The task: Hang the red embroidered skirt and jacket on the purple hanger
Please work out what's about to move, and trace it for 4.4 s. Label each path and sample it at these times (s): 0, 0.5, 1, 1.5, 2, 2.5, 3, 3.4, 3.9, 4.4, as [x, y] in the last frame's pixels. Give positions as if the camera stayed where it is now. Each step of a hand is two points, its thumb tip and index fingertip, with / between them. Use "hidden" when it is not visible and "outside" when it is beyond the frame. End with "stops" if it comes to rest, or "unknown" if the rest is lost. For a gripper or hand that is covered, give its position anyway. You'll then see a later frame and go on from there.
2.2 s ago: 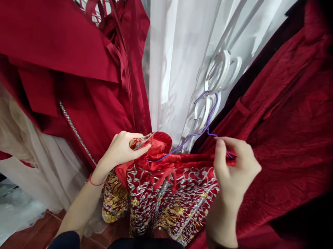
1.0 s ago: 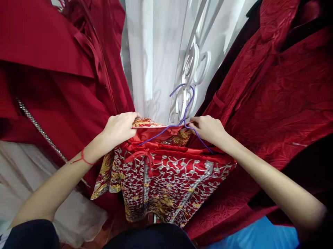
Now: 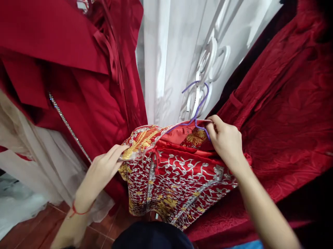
red and gold embroidered jacket: [151, 140] [149, 138] [143, 146] [141, 164] [154, 154] [158, 160] [156, 158] [153, 156] [155, 160] [152, 164]
left hand: [121, 157]/[128, 147] [121, 153]/[118, 151] [118, 179]/[112, 189] [135, 152]/[125, 156] [177, 171]/[177, 171] [150, 140]/[145, 131] [145, 139]/[144, 135] [142, 138]/[142, 133] [154, 146]/[154, 132] [160, 142]/[146, 139]
right hand: [209, 123]/[205, 124] [213, 132]/[206, 133] [212, 132]/[206, 134] [213, 133]/[205, 135] [215, 136]/[208, 139] [213, 135]/[208, 139] [214, 133]/[208, 137] [212, 130]/[207, 134] [210, 128]/[203, 133] [191, 144]/[197, 149]

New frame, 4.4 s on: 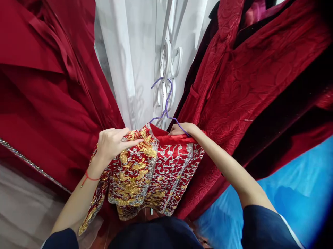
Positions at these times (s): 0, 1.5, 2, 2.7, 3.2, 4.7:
red and gold embroidered jacket: [136, 163] [137, 163] [138, 165] [138, 163] [139, 163] [163, 155]
right hand: [168, 135]/[173, 138] [194, 122]/[193, 117] [214, 127]/[209, 122] [228, 138]/[223, 130] [231, 149]/[229, 141] unknown

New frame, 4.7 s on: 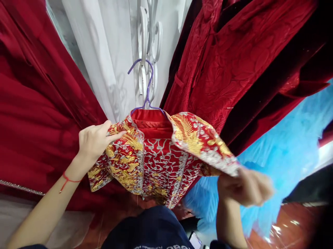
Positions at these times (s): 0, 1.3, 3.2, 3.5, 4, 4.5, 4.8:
red and gold embroidered jacket: [148, 147] [144, 155] [146, 148] [152, 148] [158, 146] [153, 137] [149, 140]
left hand: [124, 131]/[107, 134] [123, 132]/[111, 131] [120, 117]/[111, 130] [119, 145]/[115, 136] [130, 180]/[128, 179] [131, 193]/[131, 189] [135, 195]/[136, 191]

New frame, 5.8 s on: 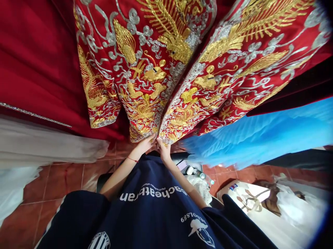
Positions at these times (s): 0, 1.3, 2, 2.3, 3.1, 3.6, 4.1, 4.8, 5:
red and gold embroidered jacket: [174, 80] [169, 75] [170, 72] [173, 72] [172, 77] [173, 79] [180, 79] [174, 94] [173, 92]
left hand: [155, 135]/[156, 132] [164, 139]/[163, 142] [165, 145]/[164, 146] [160, 142]/[157, 138] [154, 137]/[152, 134] [156, 140]/[154, 136] [160, 141]/[157, 137] [163, 134]/[160, 131] [163, 134]/[161, 134]
right hand: [158, 138]/[159, 140] [171, 141]/[170, 147] [168, 148]/[170, 149] [163, 141]/[166, 144] [156, 135]/[154, 144] [160, 137]/[159, 143] [202, 92]/[187, 102] [207, 43]/[189, 71] [203, 40]/[190, 76]

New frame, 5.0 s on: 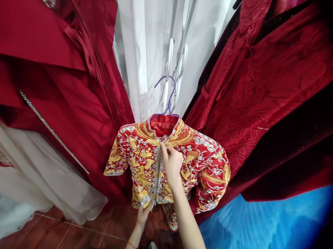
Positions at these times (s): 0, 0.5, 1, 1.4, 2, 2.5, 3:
red and gold embroidered jacket: [161, 160] [160, 163] [160, 160] [161, 154] [164, 155] [161, 159] [163, 159]
left hand: [154, 201]/[154, 200] [152, 201]/[151, 200] [145, 186]/[144, 185] [140, 128]/[135, 126] [141, 129]/[134, 131] [140, 131]/[133, 133] [141, 131]/[133, 135]
right hand: [162, 143]/[162, 155] [173, 141]/[180, 139] [180, 139]/[192, 134] [180, 137]/[189, 133] stops

